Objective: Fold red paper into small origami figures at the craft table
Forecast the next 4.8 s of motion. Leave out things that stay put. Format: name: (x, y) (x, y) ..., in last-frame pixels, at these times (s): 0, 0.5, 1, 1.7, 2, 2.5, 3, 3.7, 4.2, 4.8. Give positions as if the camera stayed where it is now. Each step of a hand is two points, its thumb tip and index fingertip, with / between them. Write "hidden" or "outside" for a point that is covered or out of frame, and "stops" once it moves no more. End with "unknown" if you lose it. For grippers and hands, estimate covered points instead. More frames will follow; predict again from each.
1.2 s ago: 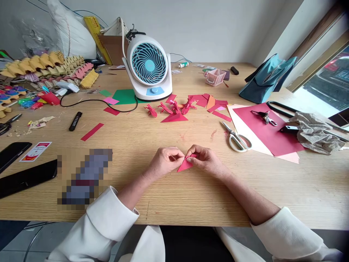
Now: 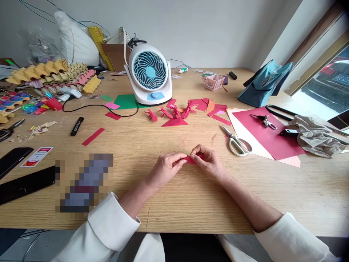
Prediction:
folded red paper origami figure: (190, 159) (187, 158) (187, 158) (187, 158) (188, 158) (189, 156) (189, 157) (191, 150) (188, 151) (188, 155)
left hand: (185, 161)/(188, 160) (185, 159)/(186, 160) (184, 159)/(184, 161) (186, 159)/(185, 161) (185, 159)/(185, 162) (184, 158)/(183, 161) (184, 159)/(185, 161) (188, 162)/(185, 154) (188, 160)/(182, 163) (189, 160)/(183, 163)
right hand: (190, 155)/(192, 158) (190, 157)/(190, 160) (189, 159)/(189, 160) (189, 159)/(190, 161) (190, 158)/(190, 161) (193, 156)/(191, 158) (192, 158)/(189, 159) (195, 149)/(196, 158) (190, 155)/(191, 160) (188, 158)/(191, 160)

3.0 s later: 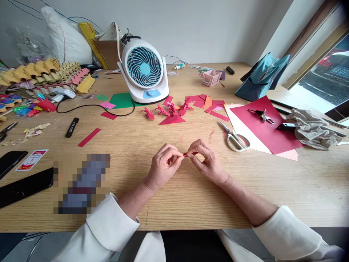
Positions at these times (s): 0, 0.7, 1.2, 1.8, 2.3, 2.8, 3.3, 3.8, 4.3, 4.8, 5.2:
left hand: (182, 157)/(182, 159) (185, 160)/(182, 152) (185, 157)/(180, 160) (187, 158)/(180, 161) (187, 158)/(179, 163) (188, 161)/(180, 165) (184, 156)/(179, 159) (182, 153)/(177, 161) (180, 151)/(175, 163) (180, 157)/(181, 149) (180, 157)/(183, 145)
right hand: (189, 155)/(186, 157) (192, 146)/(194, 156) (187, 152)/(188, 157) (186, 155)/(189, 158) (185, 156)/(188, 157) (186, 156)/(191, 160) (186, 152)/(186, 157) (183, 158)/(188, 162) (184, 158)/(185, 153) (184, 156)/(186, 149) (186, 153)/(188, 147)

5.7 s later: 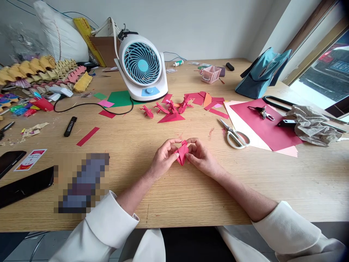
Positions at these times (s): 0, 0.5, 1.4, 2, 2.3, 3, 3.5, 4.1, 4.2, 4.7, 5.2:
folded red paper origami figure: (183, 152) (183, 153) (183, 155) (182, 157) (181, 156) (183, 155) (186, 157) (186, 157) (186, 157) (184, 155) (181, 161)
left hand: (180, 154)/(181, 143) (182, 153)/(181, 155) (183, 152)/(182, 150) (188, 160)/(186, 149) (187, 163)/(188, 151) (183, 161)/(186, 160) (182, 161)/(188, 160) (180, 161)/(186, 160) (180, 160)/(186, 159) (179, 148)/(186, 154) (181, 151)/(188, 153)
right hand: (185, 155)/(186, 145) (185, 158)/(185, 149) (184, 158)/(184, 141) (187, 154)/(188, 156) (188, 155)/(187, 155) (186, 153)/(189, 155) (186, 151)/(189, 152) (193, 144)/(194, 145) (191, 145)/(193, 145) (187, 151)/(189, 153) (185, 154)/(188, 157)

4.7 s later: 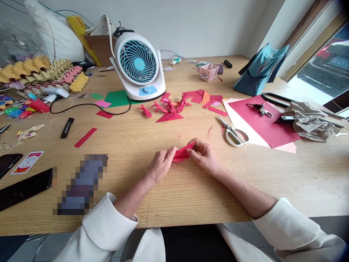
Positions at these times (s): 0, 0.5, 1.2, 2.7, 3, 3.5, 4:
folded red paper origami figure: (182, 154) (179, 160) (183, 161) stops
left hand: (177, 147)/(184, 153) (180, 149)/(186, 152) (184, 154)/(191, 157) (185, 154)/(192, 157) (185, 154)/(191, 162) (187, 158)/(192, 161) (187, 158)/(189, 163)

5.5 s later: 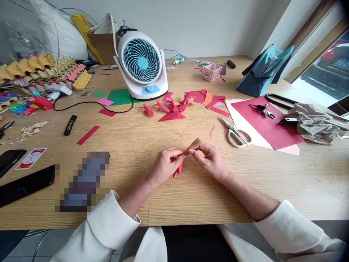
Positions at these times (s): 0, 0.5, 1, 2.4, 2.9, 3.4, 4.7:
folded red paper origami figure: (179, 164) (181, 153) (182, 150) (184, 156) (184, 155) (180, 154) (184, 151)
left hand: (187, 155)/(189, 157) (184, 155)/(188, 151) (182, 152)/(184, 150) (185, 151)/(181, 156) (182, 150)/(181, 155) (178, 149)/(177, 154) (181, 152)/(183, 152)
right hand: (189, 151)/(190, 155) (187, 153)/(188, 155) (190, 152)/(189, 154) (189, 156)/(185, 157) (187, 157)/(182, 158) (189, 155)/(181, 150) (187, 152)/(188, 151)

